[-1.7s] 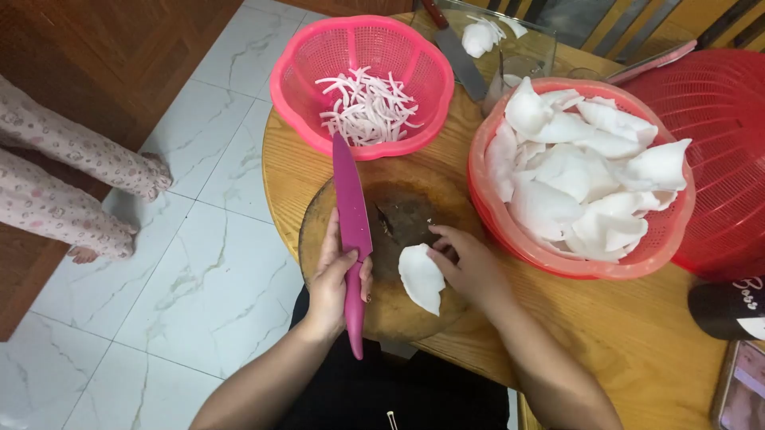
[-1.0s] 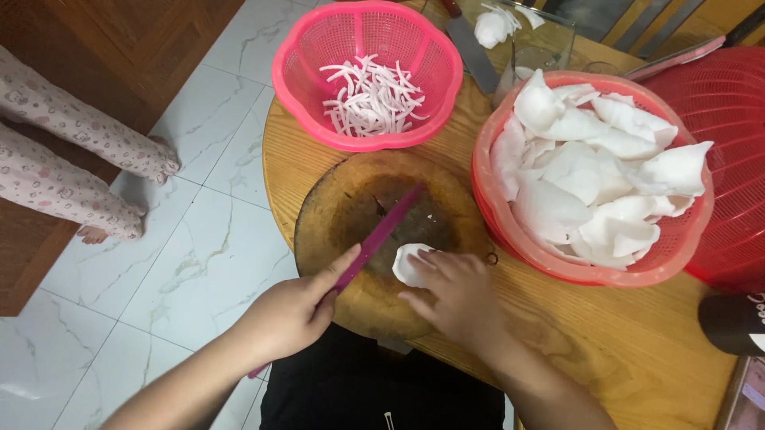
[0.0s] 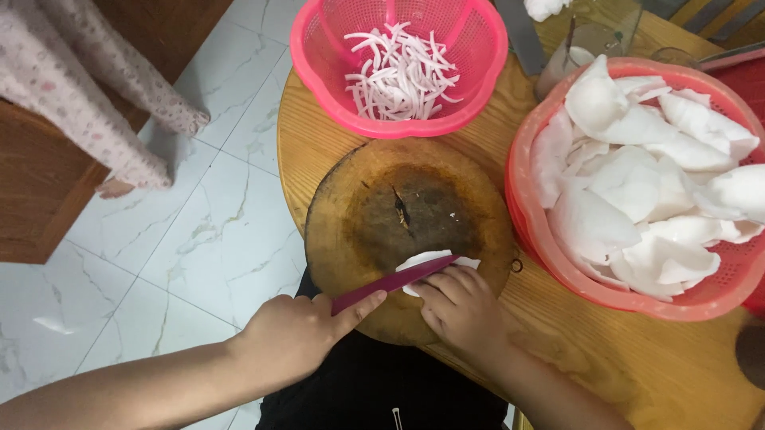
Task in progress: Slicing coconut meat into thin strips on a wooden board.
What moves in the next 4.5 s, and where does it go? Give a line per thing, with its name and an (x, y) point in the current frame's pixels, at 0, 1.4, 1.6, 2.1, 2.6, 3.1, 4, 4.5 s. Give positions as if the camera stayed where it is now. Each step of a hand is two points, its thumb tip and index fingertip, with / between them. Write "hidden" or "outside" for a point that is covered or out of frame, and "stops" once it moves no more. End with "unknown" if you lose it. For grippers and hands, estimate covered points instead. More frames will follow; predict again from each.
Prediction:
purple kitchen knife: (355, 296) (381, 283) (389, 272) (388, 268) (369, 295) (365, 300) (395, 268) (376, 296)
left hand: (321, 322)/(380, 295) (332, 316)/(396, 276) (344, 303)/(410, 264) (349, 303)/(403, 263) (331, 323)/(391, 293) (331, 320)/(391, 299) (350, 301)/(414, 265) (340, 322)/(398, 296)

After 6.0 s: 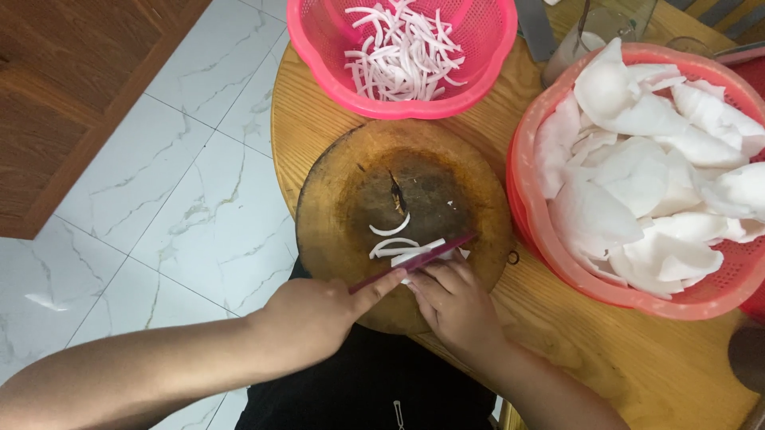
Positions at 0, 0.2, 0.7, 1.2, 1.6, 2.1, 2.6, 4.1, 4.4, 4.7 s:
purple kitchen knife: (377, 278) (366, 286) (358, 294) (391, 268) (376, 287) (361, 299) (387, 277) (373, 292) (394, 276) (384, 268)
left hand: (332, 310)/(400, 273) (331, 314)/(390, 284) (316, 316)/(382, 290) (357, 296)/(414, 263) (334, 318)/(402, 283) (323, 325)/(384, 298) (360, 301)/(413, 272) (345, 317)/(403, 286) (360, 303)/(415, 270) (327, 313)/(393, 264)
right hand: (410, 287)/(404, 273) (411, 288)/(403, 275) (412, 287)/(406, 279) (418, 290)/(407, 280) (415, 288)/(407, 278) (413, 287)/(411, 284) (421, 289)/(406, 280) (420, 285)/(412, 284) (428, 292)/(417, 285) (428, 291)/(415, 278)

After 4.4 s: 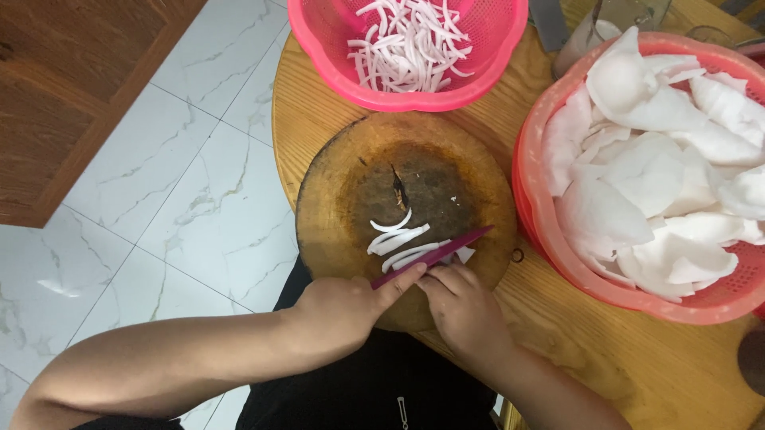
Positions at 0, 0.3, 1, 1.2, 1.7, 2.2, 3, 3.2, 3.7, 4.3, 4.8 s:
purple kitchen knife: (394, 272) (385, 265) (367, 301) (368, 299) (402, 270) (386, 274) (372, 296) (377, 291) (403, 269) (374, 266) (376, 270)
small white coconut piece: (449, 259) (436, 258) (443, 265) (443, 263) (447, 256) (439, 258) (444, 260) (446, 259) (442, 258) (434, 258) (433, 255)
left hand: (360, 299)/(416, 268) (326, 310)/(393, 261) (324, 334)/(388, 296) (326, 333)/(389, 293) (357, 302)/(421, 260) (344, 322)/(398, 270) (325, 337)/(394, 286) (329, 330)/(401, 277) (356, 311)/(413, 261) (344, 313)/(392, 254) (341, 318)/(390, 260)

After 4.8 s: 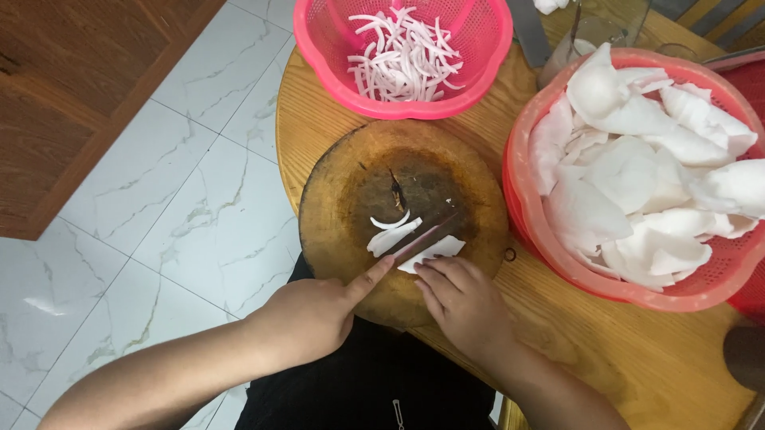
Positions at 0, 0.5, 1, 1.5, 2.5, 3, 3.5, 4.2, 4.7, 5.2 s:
purple kitchen knife: (379, 266) (376, 283) (382, 274) (402, 260) (379, 283) (402, 261) (394, 274) (416, 260) (397, 273) (400, 274)
left hand: (347, 312)/(392, 257) (348, 321)/(397, 272) (345, 314)/(398, 264) (362, 299)/(414, 249) (347, 320)/(399, 269) (369, 299)/(422, 247) (358, 317)/(406, 268) (382, 297)/(434, 244) (368, 314)/(415, 259) (370, 314)/(418, 263)
right hand: (417, 283)/(416, 266) (428, 269)/(429, 262) (428, 270)/(427, 261) (430, 273)/(431, 261) (431, 272)/(432, 265) (433, 274)/(433, 264) (433, 276)/(433, 266) (434, 277)/(437, 268) stops

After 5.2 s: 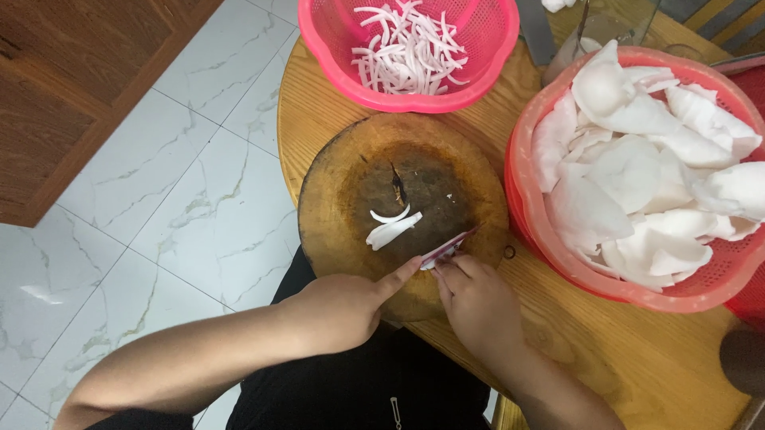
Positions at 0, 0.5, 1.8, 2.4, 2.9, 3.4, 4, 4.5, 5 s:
purple kitchen knife: (398, 269) (395, 248) (405, 245) (334, 201) (314, 227) (303, 267) (322, 291) (314, 195) (341, 232)
small white coconut piece: (439, 257) (440, 258) (430, 268) (430, 268) (430, 268) (418, 251) hidden hidden hidden
thick bunch of coconut strips: hidden hidden (452, 215) (435, 22) hidden hidden hidden hidden hidden
small bunch of coconut strips: (393, 231) (393, 231) (393, 231) (393, 231) (393, 231) (393, 231) (400, 234) (403, 44) hidden
left hand: (367, 308)/(417, 258) (370, 288)/(421, 230) (395, 263)/(406, 200) (332, 213)/(312, 158) (306, 236)/(316, 178) (289, 274)/(323, 233) (320, 292)/(352, 247) (306, 195)/(332, 135) (340, 245)/(335, 181)
right hand: (437, 275)/(439, 269) (439, 277)/(436, 264) (446, 203)/(436, 197) (442, 38)/(436, 17) (451, 258)/(433, 226) (429, 252)/(430, 244) (411, 237)/(408, 228) (434, 43)/(425, 29) (603, 125)/(612, 105)

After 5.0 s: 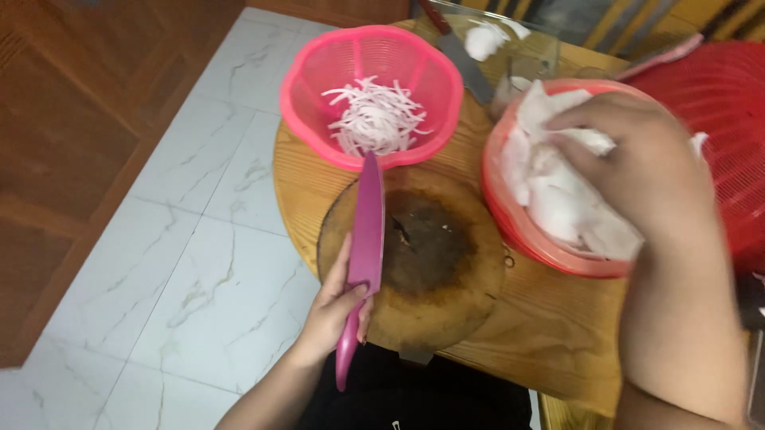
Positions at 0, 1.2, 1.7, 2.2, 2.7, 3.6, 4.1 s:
purple kitchen knife: (363, 277) (362, 276) (361, 277) (360, 275) (364, 271) (384, 336) (379, 349)
large curved coconut piece: (555, 213) (552, 218) (559, 228) (430, 253) (428, 263) (450, 290) (458, 300)
left hand: (365, 289)/(347, 235) (363, 289)/(346, 236) (361, 289)/(345, 236) (360, 292)/(342, 236) (366, 290)/(348, 232) (373, 368)/(393, 304) (371, 380)/(398, 316)
right hand: (549, 142)/(551, 127) (550, 235)/(561, 237) (577, 224)/(594, 234) (426, 284)/(434, 277) (443, 260)/(444, 218) (471, 277)/(455, 256) (476, 286)/(462, 268)

